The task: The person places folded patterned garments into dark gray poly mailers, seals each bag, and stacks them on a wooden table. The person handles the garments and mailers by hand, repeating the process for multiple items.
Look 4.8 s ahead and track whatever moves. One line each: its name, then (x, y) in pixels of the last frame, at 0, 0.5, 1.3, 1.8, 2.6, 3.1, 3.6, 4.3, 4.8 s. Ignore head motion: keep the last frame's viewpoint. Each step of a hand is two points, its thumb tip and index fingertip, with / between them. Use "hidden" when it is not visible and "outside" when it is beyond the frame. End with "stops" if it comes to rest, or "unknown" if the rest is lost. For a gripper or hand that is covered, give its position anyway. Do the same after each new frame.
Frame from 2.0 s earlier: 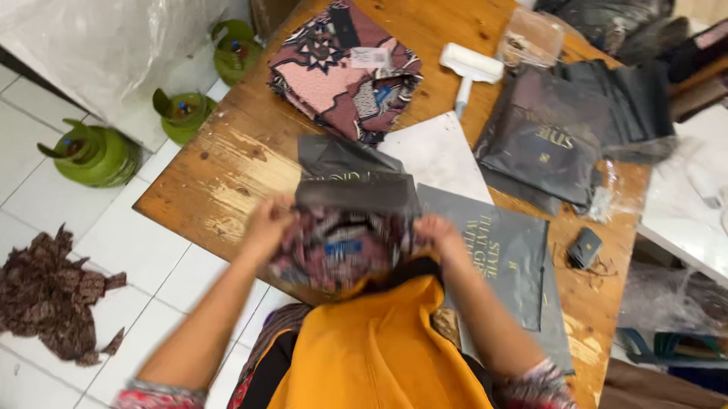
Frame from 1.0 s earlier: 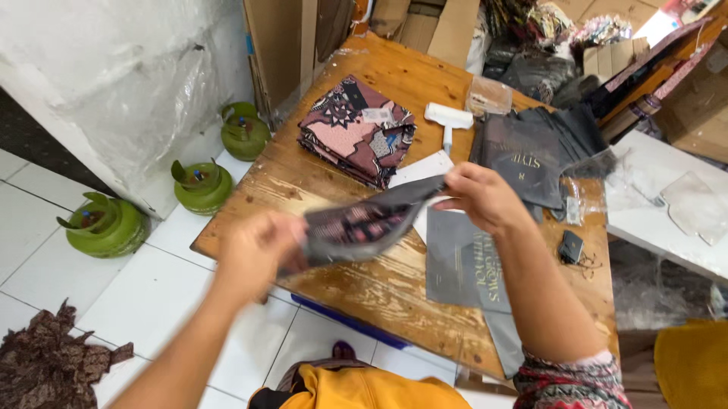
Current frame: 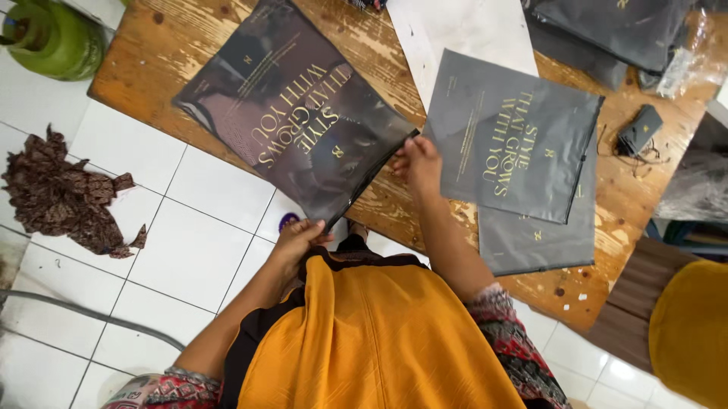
dark gray poly mailer with gold lettering: (296, 114) (304, 115) (320, 145) (324, 158) outside outside outside outside outside
folded maroon patterned garment: (284, 108) (296, 109) (314, 156) (320, 161) outside outside outside hidden hidden
dark gray poly mailer with gold lettering: (510, 136) (510, 136) (510, 136) (510, 136) (510, 136) (510, 136) (510, 136) (504, 149) (489, 136)
left hand: (320, 223)/(322, 228) (318, 217)/(323, 221) (234, 30)/(217, 7) (259, 204)/(249, 198) outside outside outside (437, 122)/(424, 106) (450, 122)/(443, 121)
right hand: (405, 145)/(404, 145) (338, 235)/(325, 222) (440, 87)/(446, 76) (358, 158)/(359, 121) outside (648, 24)/(646, 15) (712, 6)/(697, 7) (515, 171)/(532, 163) (590, 147)/(597, 152)

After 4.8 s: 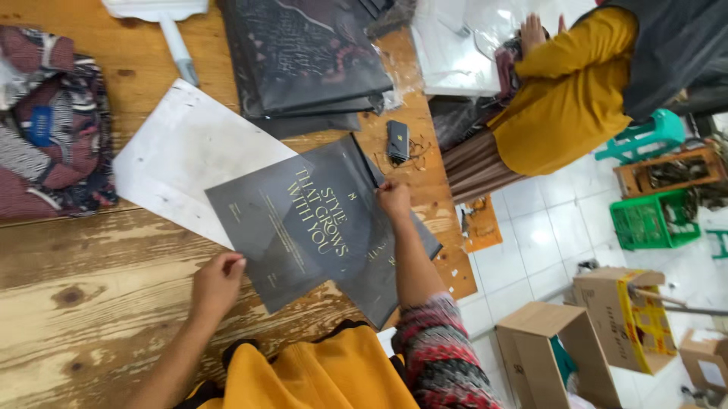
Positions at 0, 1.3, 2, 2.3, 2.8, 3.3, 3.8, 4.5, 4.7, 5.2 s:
dark gray poly mailer with gold lettering: (301, 222) (196, 347) outside outside outside outside outside stops
folded maroon patterned garment: (48, 123) (48, 123) (48, 123) (48, 123) (48, 123) (48, 123) (15, 154) (37, 152) (36, 173) (16, 189)
left hand: (247, 258)/(244, 256) (181, 325)/(183, 321) outside outside outside (100, 365)/(100, 353) outside outside outside outside
right hand: (374, 189)/(381, 188) (195, 331)/(195, 322) outside outside outside/(0, 391) (137, 315)/(132, 311) (101, 232)/(110, 232) (60, 96)/(59, 77) (19, 90)/(20, 70) outside

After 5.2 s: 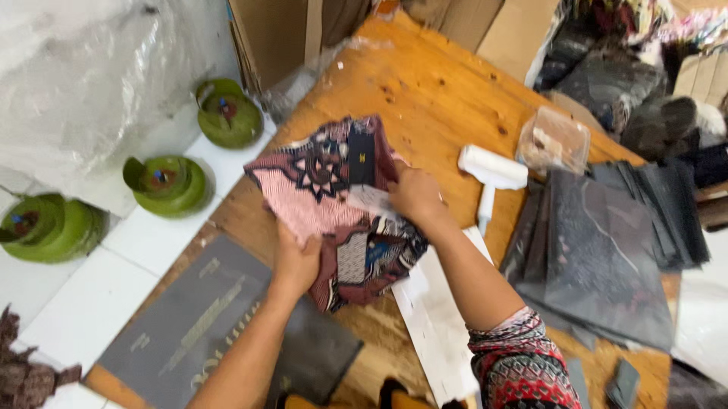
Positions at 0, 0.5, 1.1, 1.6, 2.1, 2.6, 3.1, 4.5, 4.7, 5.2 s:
dark gray poly mailer with gold lettering: (216, 335) (216, 335) (226, 337) (257, 331) (287, 367) (269, 393) (222, 382) (286, 327) (316, 328) (324, 322)
folded maroon patterned garment: (339, 210) (381, 340) (413, 397) outside outside outside outside outside outside outside
left hand: (317, 233)/(293, 210) (357, 337)/(381, 336) outside/(298, 403) outside/(299, 407) outside outside (351, 396)/(347, 371) outside/(280, 407) outside/(276, 393) outside
right hand: (387, 189)/(391, 168) (382, 347)/(382, 324) (418, 408)/(417, 386) outside outside outside/(373, 401) outside/(348, 402) (385, 351)/(388, 356) (407, 371)/(411, 378) (407, 368)/(408, 359)

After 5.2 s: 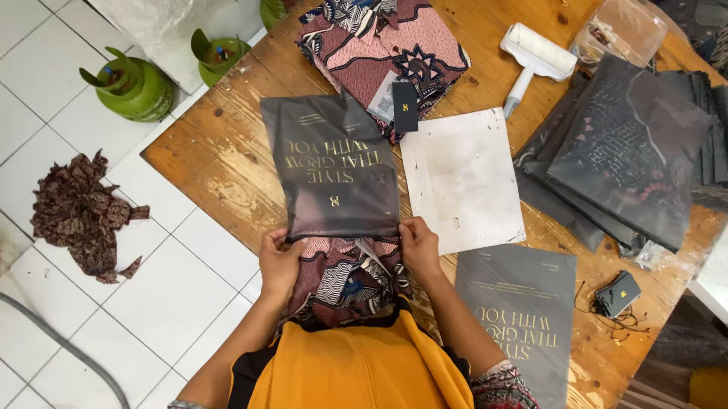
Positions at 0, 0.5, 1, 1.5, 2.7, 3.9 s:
dark gray poly mailer with gold lettering: (333, 168) (377, 188) (386, 196) (385, 202) (439, 295) (325, 303)
folded maroon patterned garment: (347, 267) (361, 285) (372, 289) (376, 300) (444, 273) (352, 293)
left hand: (303, 243)/(287, 231) (304, 285)/(304, 275) (331, 279)/(323, 261) (332, 286)/(321, 283) (319, 238)/(322, 246) (254, 372)/(260, 367)
right hand: (401, 225)/(403, 220) (415, 290)/(420, 282) (435, 283)/(432, 278) (427, 303)/(433, 290) (549, 292)/(541, 282) (459, 236)/(461, 241)

